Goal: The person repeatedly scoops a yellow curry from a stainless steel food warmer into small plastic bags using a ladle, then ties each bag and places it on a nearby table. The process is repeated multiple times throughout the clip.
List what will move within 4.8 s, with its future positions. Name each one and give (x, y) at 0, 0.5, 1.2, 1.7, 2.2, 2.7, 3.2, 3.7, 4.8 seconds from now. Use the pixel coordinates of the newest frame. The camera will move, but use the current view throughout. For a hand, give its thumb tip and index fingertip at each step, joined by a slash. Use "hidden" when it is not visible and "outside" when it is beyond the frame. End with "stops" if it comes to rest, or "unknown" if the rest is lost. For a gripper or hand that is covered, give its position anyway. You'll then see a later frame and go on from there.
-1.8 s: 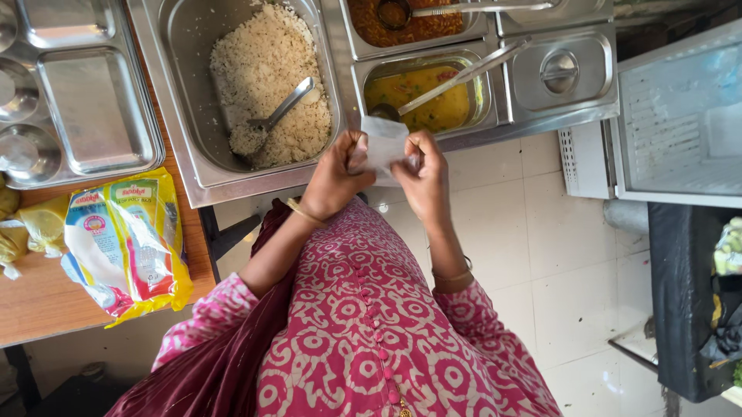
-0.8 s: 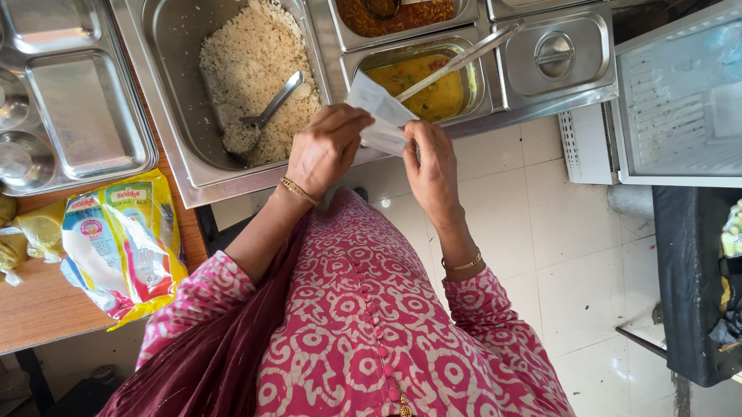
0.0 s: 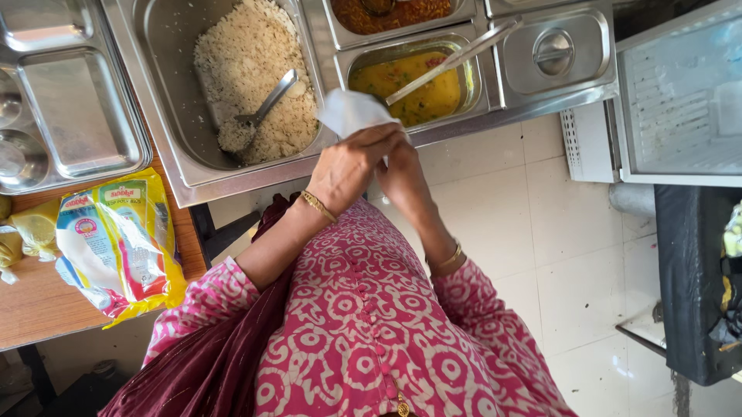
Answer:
long steel ladle: (441, 70) (440, 59) (416, 130) (472, 146) (464, 140) (422, 167) (437, 73) stops
small clear plastic bag: (354, 116) (330, 90) (319, 91) (326, 72) (366, 83) (351, 83) (352, 98) (354, 135) (335, 157)
left hand: (363, 151)/(392, 133) (307, 113)/(317, 76) (334, 122)/(342, 86) (351, 105)/(348, 58) (374, 107)/(356, 48) (356, 107)/(336, 52) (345, 109)/(339, 88) (322, 122)/(335, 117) (327, 179)/(329, 176)
right hand: (373, 155)/(377, 142) (447, 38)/(453, 44) (433, 138)/(428, 128) (521, 170)/(519, 163) (502, 185)/(506, 171) (448, 211)/(433, 210) (454, 151)/(447, 146) (378, 131)/(384, 120) (332, 175)/(327, 151)

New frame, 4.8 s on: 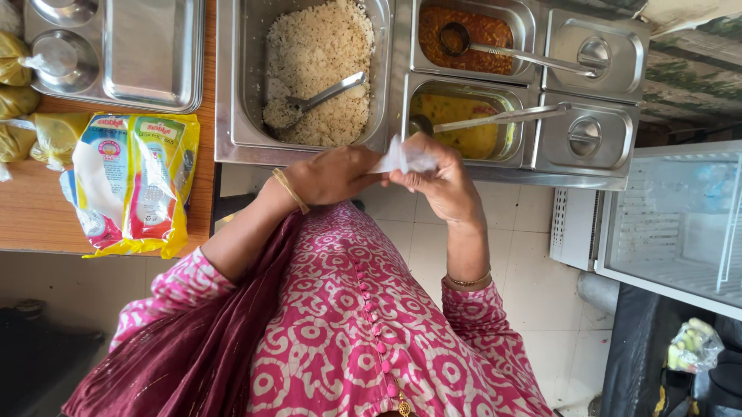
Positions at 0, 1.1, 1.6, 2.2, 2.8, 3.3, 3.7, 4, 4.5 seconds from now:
small clear plastic bag: (397, 160) (273, 180) (194, 201) outside hidden hidden hidden hidden hidden
small clear plastic bag: hidden hidden hidden hidden hidden (282, 151) (378, 163) (394, 152) (465, 173)
left hand: (379, 178)/(379, 176) (264, 168)/(242, 130) (195, 167)/(157, 128) (14, 137)/outside (85, 175)/(82, 168) (263, 176)/(258, 112) (359, 174)/(350, 169) (397, 201)/(374, 189) (423, 184)/(435, 180)
right hand: (392, 174)/(398, 151) (278, 161)/(266, 146) (208, 178)/(193, 161) (157, 155)/(148, 142) (234, 171)/(229, 156) (332, 151)/(327, 133) (398, 168)/(423, 145) (395, 184)/(418, 167) (460, 206)/(475, 199)

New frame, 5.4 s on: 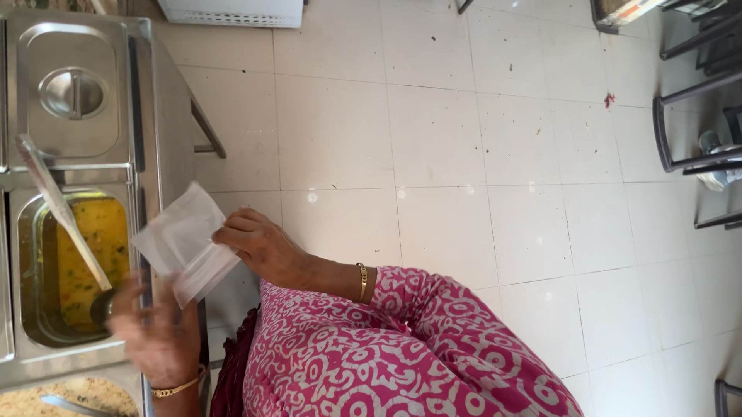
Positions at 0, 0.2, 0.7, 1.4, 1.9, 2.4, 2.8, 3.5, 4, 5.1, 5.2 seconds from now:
long steel ladle: (70, 226) (70, 226) (70, 226) (88, 210) (109, 223) (130, 296) (146, 260) (102, 288) (130, 340) (96, 273) (87, 305)
small clear plastic bag: (188, 243) (182, 269) (180, 288) outside (67, 382) (57, 366) (53, 359) (54, 329) (67, 319) stops
left hand: (183, 292)/(184, 280) (173, 295)/(186, 276) (203, 308)/(216, 274) outside (100, 377)/(31, 393) (84, 366)/(14, 385) (87, 355)/(15, 374) (95, 314)/(6, 335) (99, 319)/(16, 341) (100, 320)/(23, 338) (100, 318)/(23, 337)
right hand: (230, 249)/(217, 239) (210, 247)/(188, 236) (223, 314)/(225, 307) (40, 166)/(56, 152) (102, 176)/(95, 174) (159, 268)/(149, 274) (186, 209)/(182, 209) (202, 223)/(190, 227) (232, 295)/(233, 303) (202, 194)/(197, 196) (202, 220)/(194, 222)

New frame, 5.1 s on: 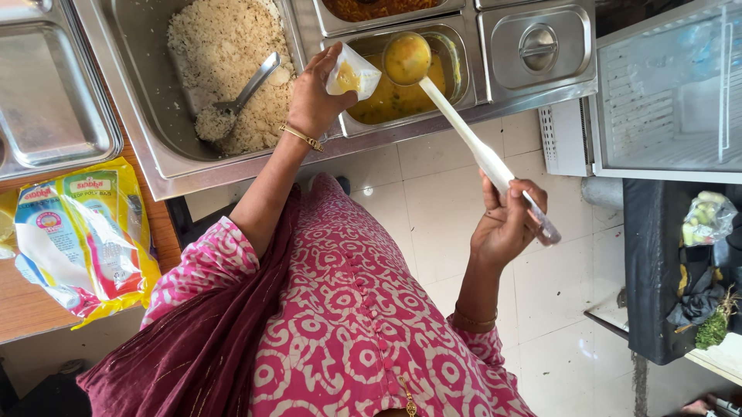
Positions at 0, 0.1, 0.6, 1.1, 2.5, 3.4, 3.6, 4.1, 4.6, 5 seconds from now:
long steel ladle: (466, 133) (455, 139) (450, 132) (431, 67) stops
small clear plastic bag: (350, 76) (351, 75) (348, 83) (351, 108) (272, 161) (192, 202) (180, 222) (179, 251) (84, 263) hidden
left hand: (354, 98)/(338, 43) (355, 98)/(339, 43) (345, 98)/(335, 58) (331, 109)/(333, 94) (286, 177)/(289, 166) (189, 203)/(152, 181) (176, 215)/(137, 196) (168, 234)/(124, 198) (113, 250)/(93, 240) (109, 274)/(91, 267)
right hand: (514, 189)/(513, 186) (501, 197)/(500, 191) (492, 175)/(491, 173) (371, 131)/(355, 126) (338, 149)/(334, 136) (193, 173)/(180, 162) (174, 207)/(161, 193) (181, 222)/(167, 211) (60, 237)/(52, 232) (49, 230)/(40, 226)

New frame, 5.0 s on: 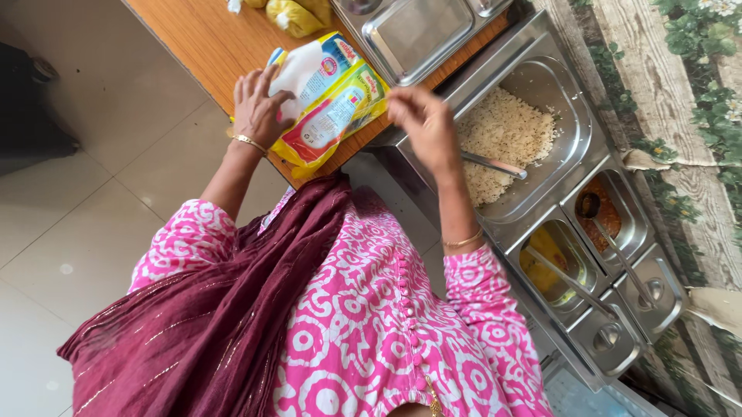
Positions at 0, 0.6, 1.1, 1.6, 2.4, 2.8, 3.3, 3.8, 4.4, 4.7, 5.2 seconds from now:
long steel ladle: (566, 278) (566, 278) (566, 278) (566, 278) (566, 278) (566, 278) (566, 278) (566, 278) (566, 278) (566, 278) (583, 307)
small clear plastic bag: hidden (438, 165) (510, 216) (514, 218) (530, 253) (527, 255) (514, 285) (552, 258) (539, 248) (563, 224) (543, 218)
left hand: (289, 122)/(291, 107) (424, 155)/(428, 148) (475, 205)/(477, 204) (520, 264)/(500, 240) (527, 265)/(527, 261) (509, 272)/(524, 265) (491, 266)/(498, 265) (523, 245)/(546, 244) (521, 263)/(549, 275) (535, 223)/(577, 231) (523, 238)/(562, 223)
right hand: (391, 107)/(387, 97) (448, 165)/(465, 128) (523, 239)/(560, 228) (543, 263)/(566, 265) (532, 279)/(551, 281) (535, 286)/(547, 290) (546, 309)/(545, 303) (533, 287)/(549, 290) (522, 273)/(536, 269) (565, 278)/(560, 278) (588, 312)/(585, 306)

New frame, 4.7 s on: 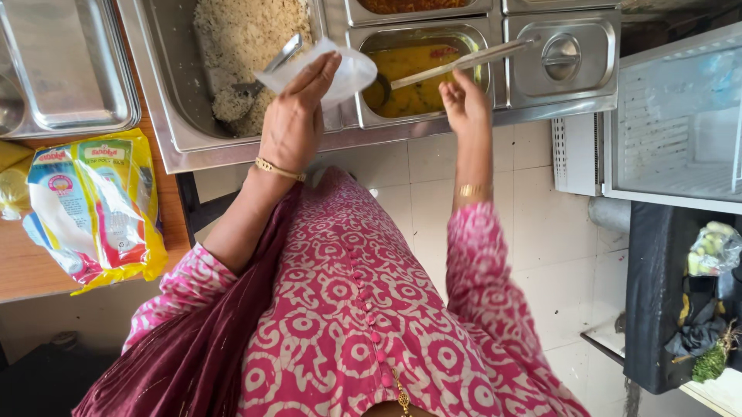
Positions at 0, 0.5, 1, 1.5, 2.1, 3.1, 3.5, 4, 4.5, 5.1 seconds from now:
long steel ladle: (446, 68) (467, 91) (450, 122) (493, 139) (441, 143) (464, 133) (432, 140) (447, 131) (439, 121) (439, 121)
small clear plastic bag: (325, 72) (327, 77) (330, 65) (347, 53) (361, 65) (363, 67) (358, 66) (358, 69) (356, 72) (333, 135)
left hand: (309, 100)/(339, 63) (342, 110)/(342, 60) (345, 95)/(350, 50) (372, 94)/(375, 39) (377, 87)/(365, 26) (370, 91)/(355, 30) (364, 88)/(348, 29) (355, 84)/(349, 47) (342, 86)/(336, 70) (349, 131)/(340, 89)
right hand: (454, 70)/(453, 74) (484, 84)/(479, 80) (472, 132)/(473, 129) (534, 173)/(540, 167) (454, 191)/(443, 186) (492, 157)/(492, 153) (454, 182)/(450, 172) (474, 154)/(475, 150) (373, 95)/(370, 87) (348, 124)/(338, 102)

